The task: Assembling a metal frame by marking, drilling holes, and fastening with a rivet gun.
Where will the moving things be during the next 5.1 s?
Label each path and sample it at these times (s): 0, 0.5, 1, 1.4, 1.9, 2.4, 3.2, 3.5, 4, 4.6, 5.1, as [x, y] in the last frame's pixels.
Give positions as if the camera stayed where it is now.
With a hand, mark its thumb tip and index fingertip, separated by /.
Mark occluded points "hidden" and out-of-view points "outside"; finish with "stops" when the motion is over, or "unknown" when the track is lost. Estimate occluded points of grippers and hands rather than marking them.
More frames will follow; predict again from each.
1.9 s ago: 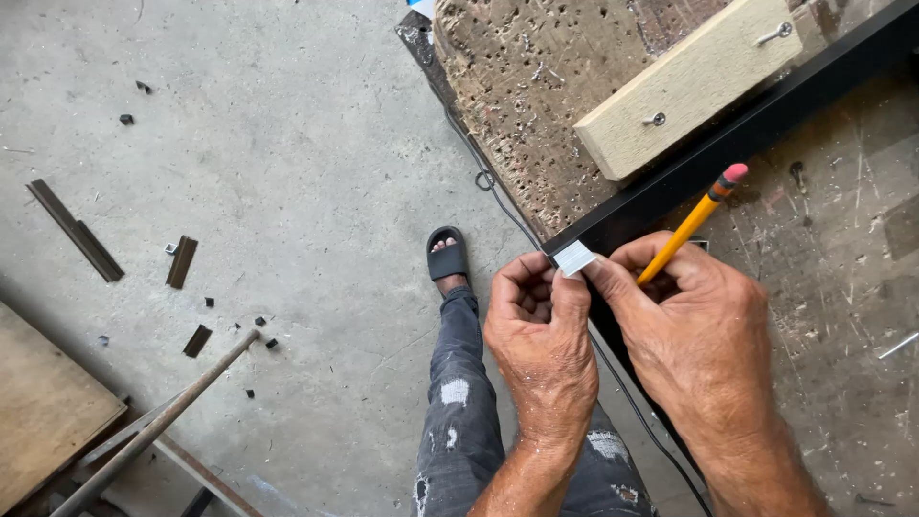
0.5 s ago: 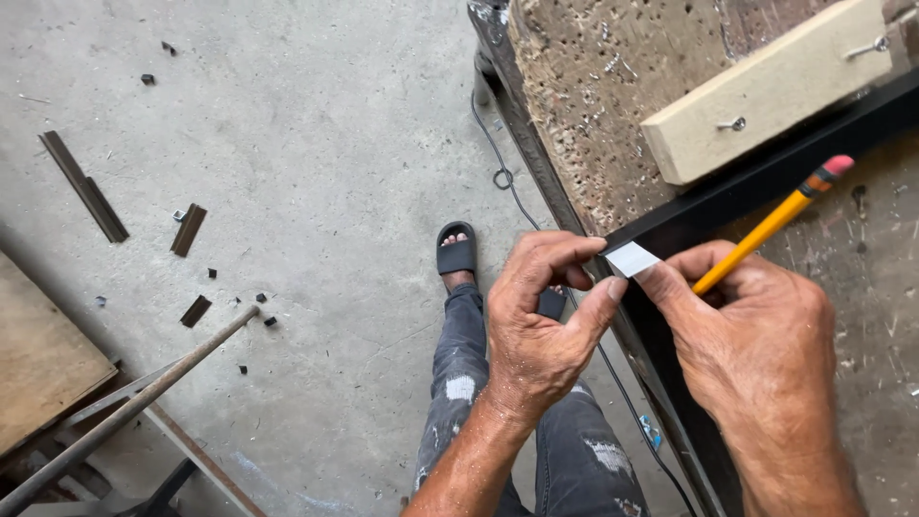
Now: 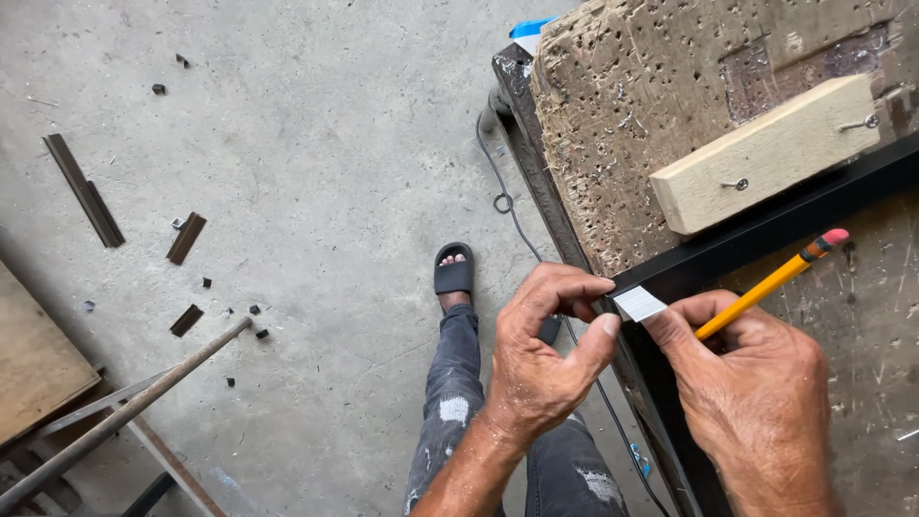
left hand: [610, 313]/[611, 288] [630, 308]/[618, 299] [623, 303]/[618, 293] [619, 304]/[619, 294] [617, 306]/[620, 295] [623, 305]/[622, 293] [619, 307]/[620, 292] [619, 308]/[621, 294] [618, 309]/[618, 296] [617, 308]/[619, 295] [626, 318]/[608, 282]

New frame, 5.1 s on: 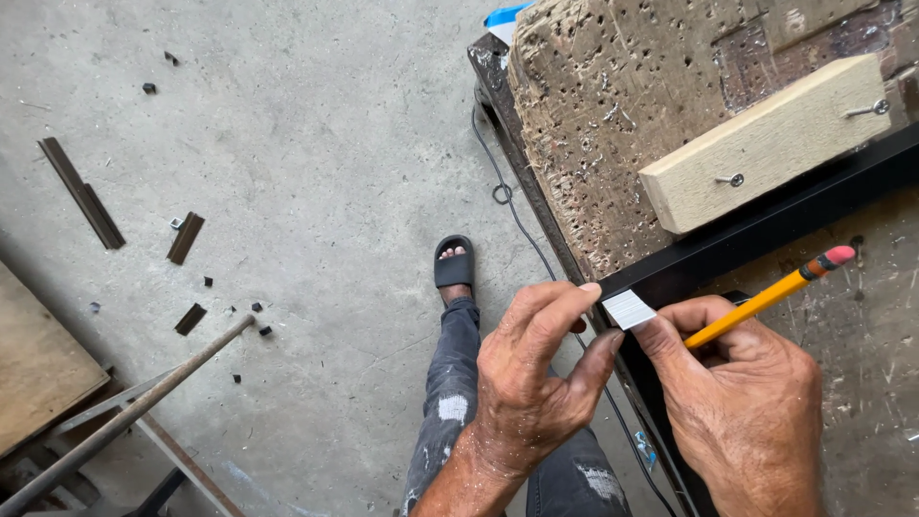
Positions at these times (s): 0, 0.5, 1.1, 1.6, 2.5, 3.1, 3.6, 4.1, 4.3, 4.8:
yellow pencil with pink eraser: [767, 297] [774, 290] [773, 286] [769, 275] [852, 298] [774, 413] [752, 424] [743, 428] [756, 424] [786, 407]
left hand: [614, 328]/[593, 291] [616, 325]/[600, 303] [615, 324]/[602, 303] [604, 321]/[593, 281] [620, 325]/[604, 308] stops
right hand: [635, 308]/[652, 346] [636, 305]/[657, 338] [639, 306]/[657, 337] [634, 300]/[654, 341] [704, 318]/[687, 332] [668, 355]/[670, 346] [651, 365]/[648, 360] [639, 373]/[638, 364] [646, 369]/[646, 360] [679, 344]/[675, 337]

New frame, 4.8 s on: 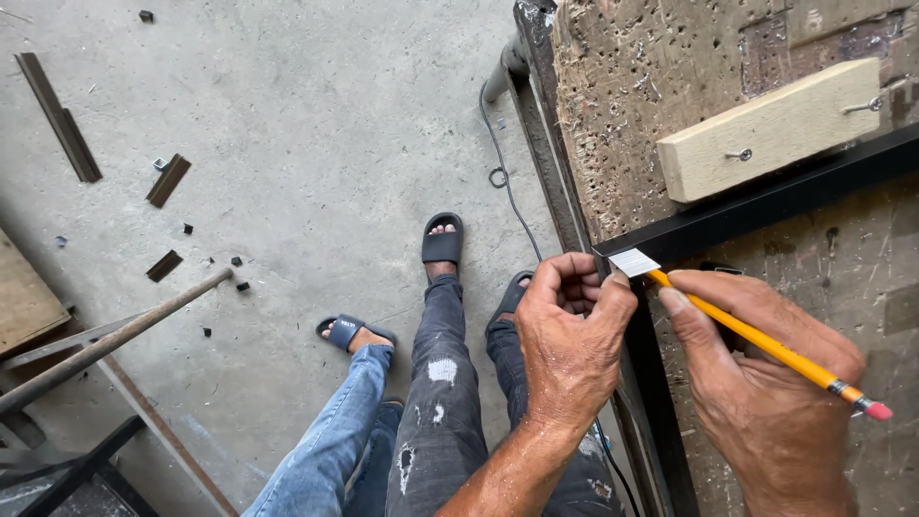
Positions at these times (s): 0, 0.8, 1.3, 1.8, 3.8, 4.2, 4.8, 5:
yellow pencil with pink eraser: [761, 340] [742, 351] [729, 352] [740, 291] hidden [810, 388] [742, 357] [744, 343]
small silver angle bracket: [632, 263] [629, 264] [631, 263] [630, 262] hidden [729, 330] [653, 307] [649, 283]
left hand: [617, 277]/[600, 267] [618, 278]/[600, 267] [618, 277]/[603, 268] [623, 279]/[605, 271] [526, 236]/[579, 248] [624, 317]/[609, 289] [655, 324]/[635, 292] [651, 311]/[588, 239]
right hand: [675, 287]/[672, 280] [662, 302]/[657, 297] [663, 305]/[649, 297] [719, 295]/[690, 279] unknown

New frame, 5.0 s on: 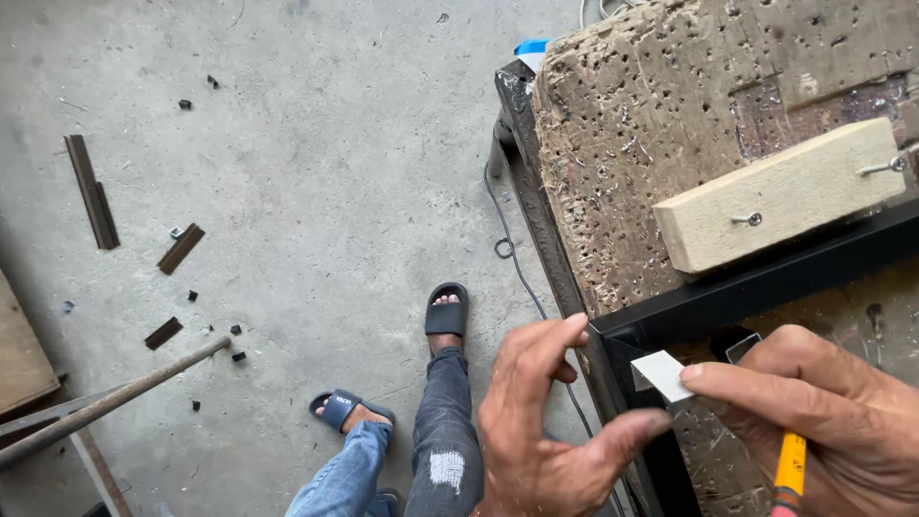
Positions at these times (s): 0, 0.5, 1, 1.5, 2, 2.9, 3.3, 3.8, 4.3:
yellow pencil with pink eraser: [791, 462] [767, 412] [768, 418] [761, 414] [724, 394] [719, 386] [845, 425] [803, 438] [772, 439]
small silver angle bracket: [661, 376] [638, 345] [638, 346] [633, 343] stops
left hand: [663, 419]/[579, 324] [604, 360]/[589, 310] [601, 348]/[586, 309] [597, 345]/[587, 310] [602, 347]/[589, 310] stops
right hand: [707, 455]/[693, 366] [716, 437]/[688, 342] [706, 420]/[682, 339] [680, 370]/[668, 330] [663, 360]/[651, 321] [671, 345]/[646, 324] [827, 435]/[769, 373] [705, 377]/[690, 352] [693, 389]/[667, 362]

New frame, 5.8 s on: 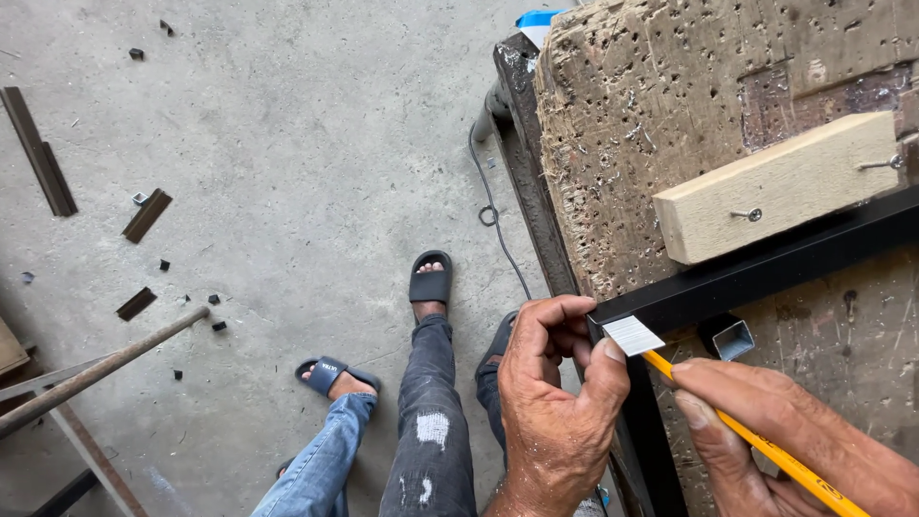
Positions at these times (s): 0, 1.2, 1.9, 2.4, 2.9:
yellow pencil with pink eraser: [765, 447] [743, 446] [740, 453] [740, 451] [774, 443]
right hand: [696, 394]/[670, 374] [679, 404]/[654, 369] [663, 411]/[636, 372] [667, 411]/[644, 361] [679, 388]/[659, 371]

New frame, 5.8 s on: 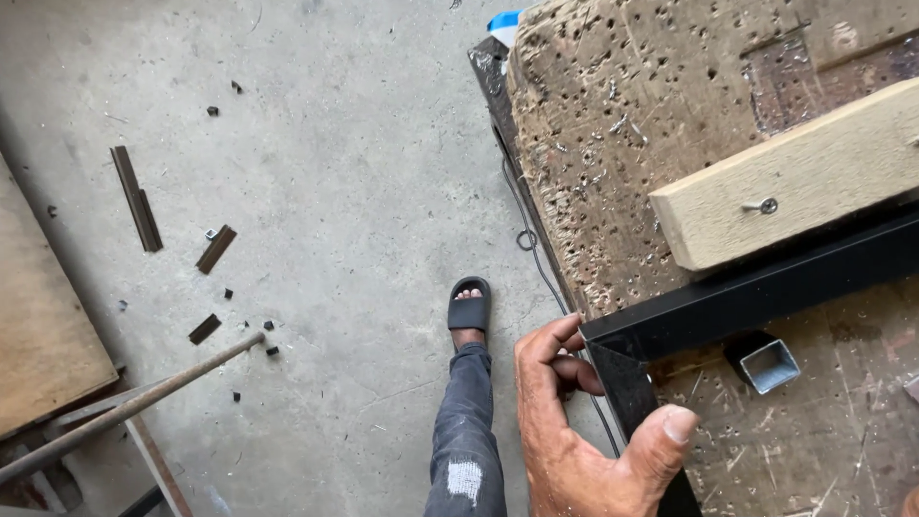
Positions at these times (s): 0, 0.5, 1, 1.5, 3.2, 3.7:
left hand: [680, 413]/[580, 319] [585, 425]/[578, 344] outside/[577, 394] outside/[478, 496] outside unknown

